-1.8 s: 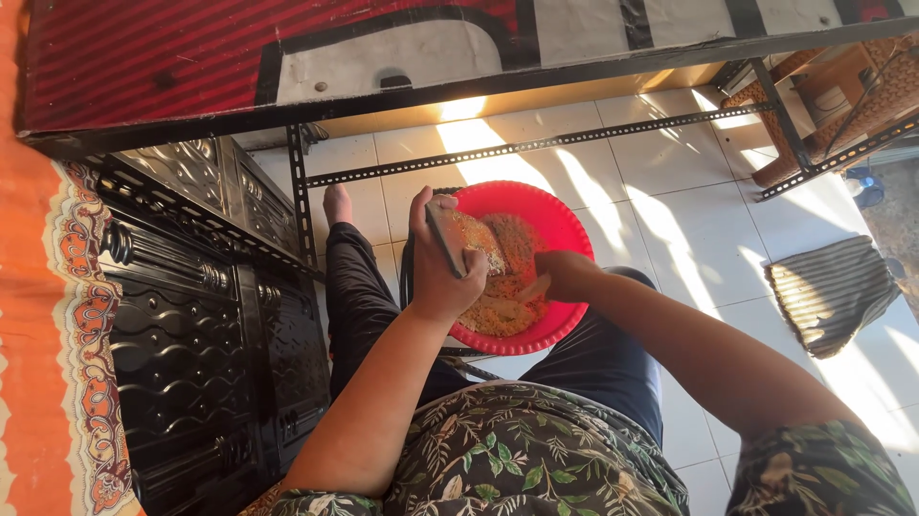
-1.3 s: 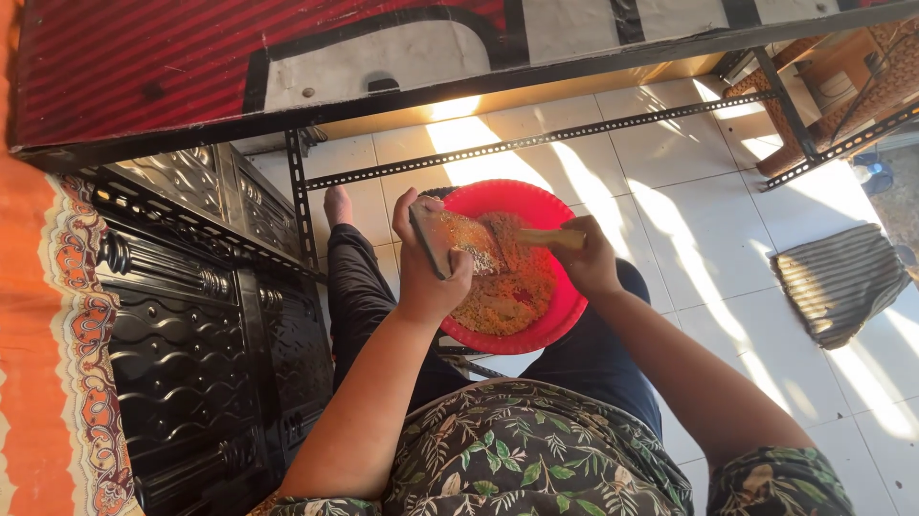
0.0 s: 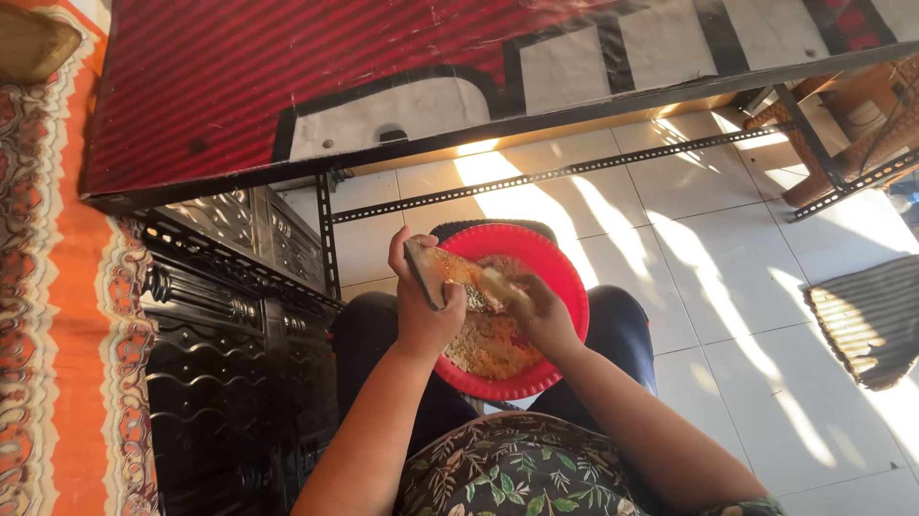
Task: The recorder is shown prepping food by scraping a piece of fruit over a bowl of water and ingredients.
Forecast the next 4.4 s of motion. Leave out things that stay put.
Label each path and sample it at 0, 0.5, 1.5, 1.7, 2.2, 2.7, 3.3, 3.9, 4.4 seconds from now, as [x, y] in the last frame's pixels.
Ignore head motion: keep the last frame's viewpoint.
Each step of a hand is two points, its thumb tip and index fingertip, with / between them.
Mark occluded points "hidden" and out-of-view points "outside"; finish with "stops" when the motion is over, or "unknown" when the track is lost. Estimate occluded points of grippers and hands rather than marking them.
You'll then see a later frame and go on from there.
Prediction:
pale yellow-green fruit piece: [503, 288] [497, 307] [499, 282] [489, 275] [503, 305] [518, 315] [514, 314] [507, 295] [499, 306]
right hand: [509, 300]/[511, 282] [502, 324]/[498, 295] [506, 292]/[503, 272] [498, 286]/[493, 263] [507, 319]/[502, 294] [516, 327]/[514, 300] [513, 322]/[514, 303] [511, 311]/[510, 289] [507, 319]/[502, 293]

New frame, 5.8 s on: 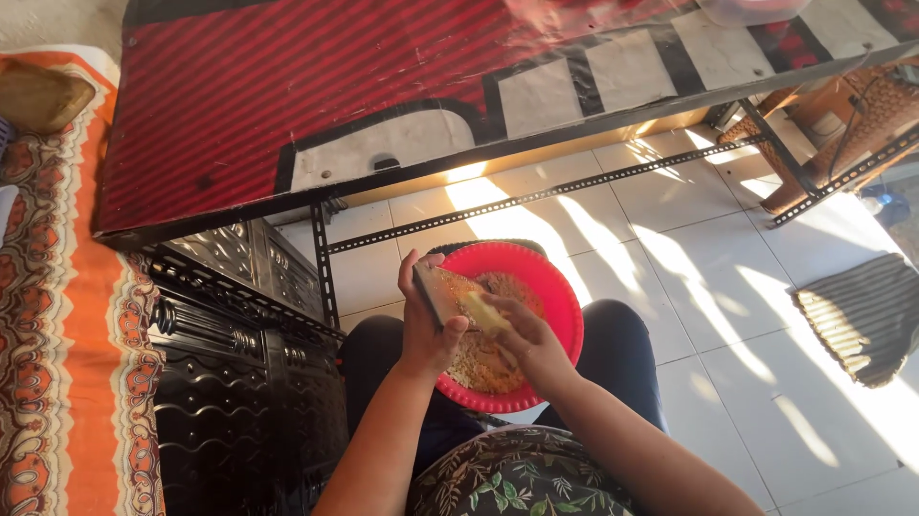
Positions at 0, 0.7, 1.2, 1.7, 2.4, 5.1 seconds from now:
flat metal grater: [449, 294] [448, 300] [439, 306] [432, 312] [438, 307] [427, 299]
pale yellow-green fruit piece: [484, 315] [501, 325] [493, 324] [489, 337] [482, 327] hidden
left hand: [460, 327]/[410, 251] [469, 306]/[411, 257] [454, 302]/[395, 261] [444, 301]/[386, 265] [439, 314]/[395, 267] [420, 295]/[387, 263]
right hand: [498, 334]/[490, 301] [505, 338]/[503, 312] [494, 338]/[492, 317] [489, 344]/[487, 324] [492, 334]/[500, 331] unknown

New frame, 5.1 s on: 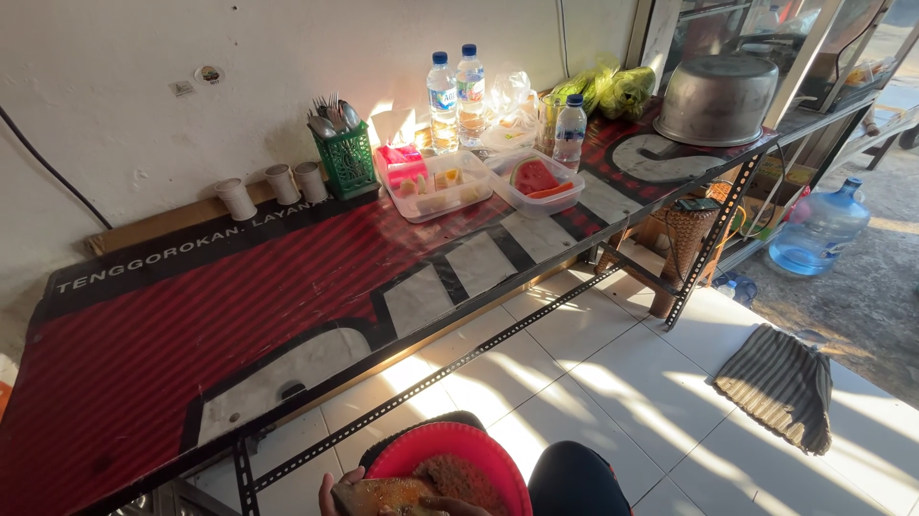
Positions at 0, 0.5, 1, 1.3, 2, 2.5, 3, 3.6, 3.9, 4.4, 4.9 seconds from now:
pale yellow-green fruit piece: hidden hidden [444, 514] [429, 513] [448, 513] [440, 514] [433, 513] [439, 510] [436, 510] outside [425, 514]
left hand: [370, 496]/[329, 472] [386, 502]/[328, 477] [388, 505]/[328, 478] [393, 506]/[332, 476] [394, 513]/[335, 485] outside/[338, 489] outside/[340, 484] [402, 514]/[346, 482] outside/[342, 479] outside/[338, 482] outside/[334, 481]

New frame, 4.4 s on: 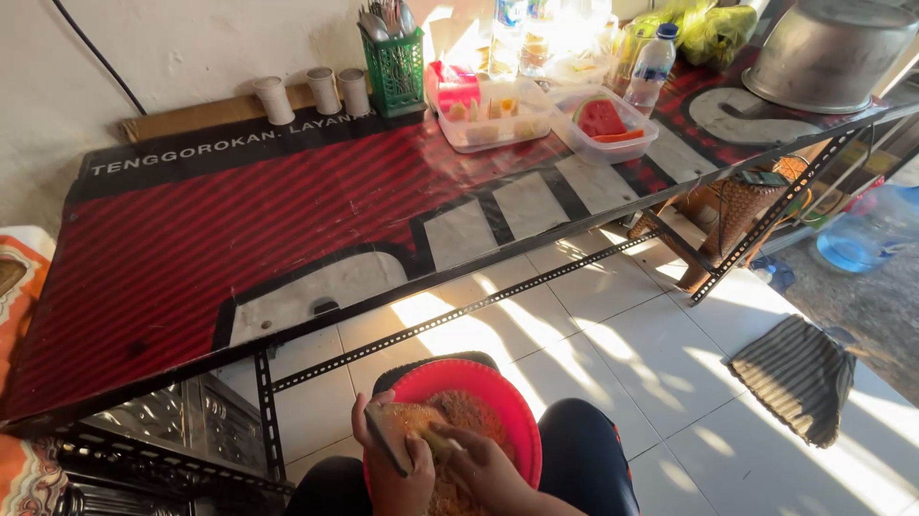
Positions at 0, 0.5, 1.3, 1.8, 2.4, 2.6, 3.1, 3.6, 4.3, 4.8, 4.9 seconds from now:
pale yellow-green fruit piece: [439, 444] [434, 440] [446, 434] [450, 433] [462, 433] [441, 434] [445, 432] [449, 428] [452, 431] [458, 432] [450, 438]
right hand: [448, 446]/[437, 428] [445, 445]/[428, 423] [464, 437]/[463, 427] [457, 448]/[449, 427] [468, 443]/[459, 427] [453, 445]/[443, 426] [454, 448]/[445, 424] [456, 440]/[451, 423] [455, 444]/[451, 424] [460, 443]/[457, 426] [454, 449]/[449, 427]

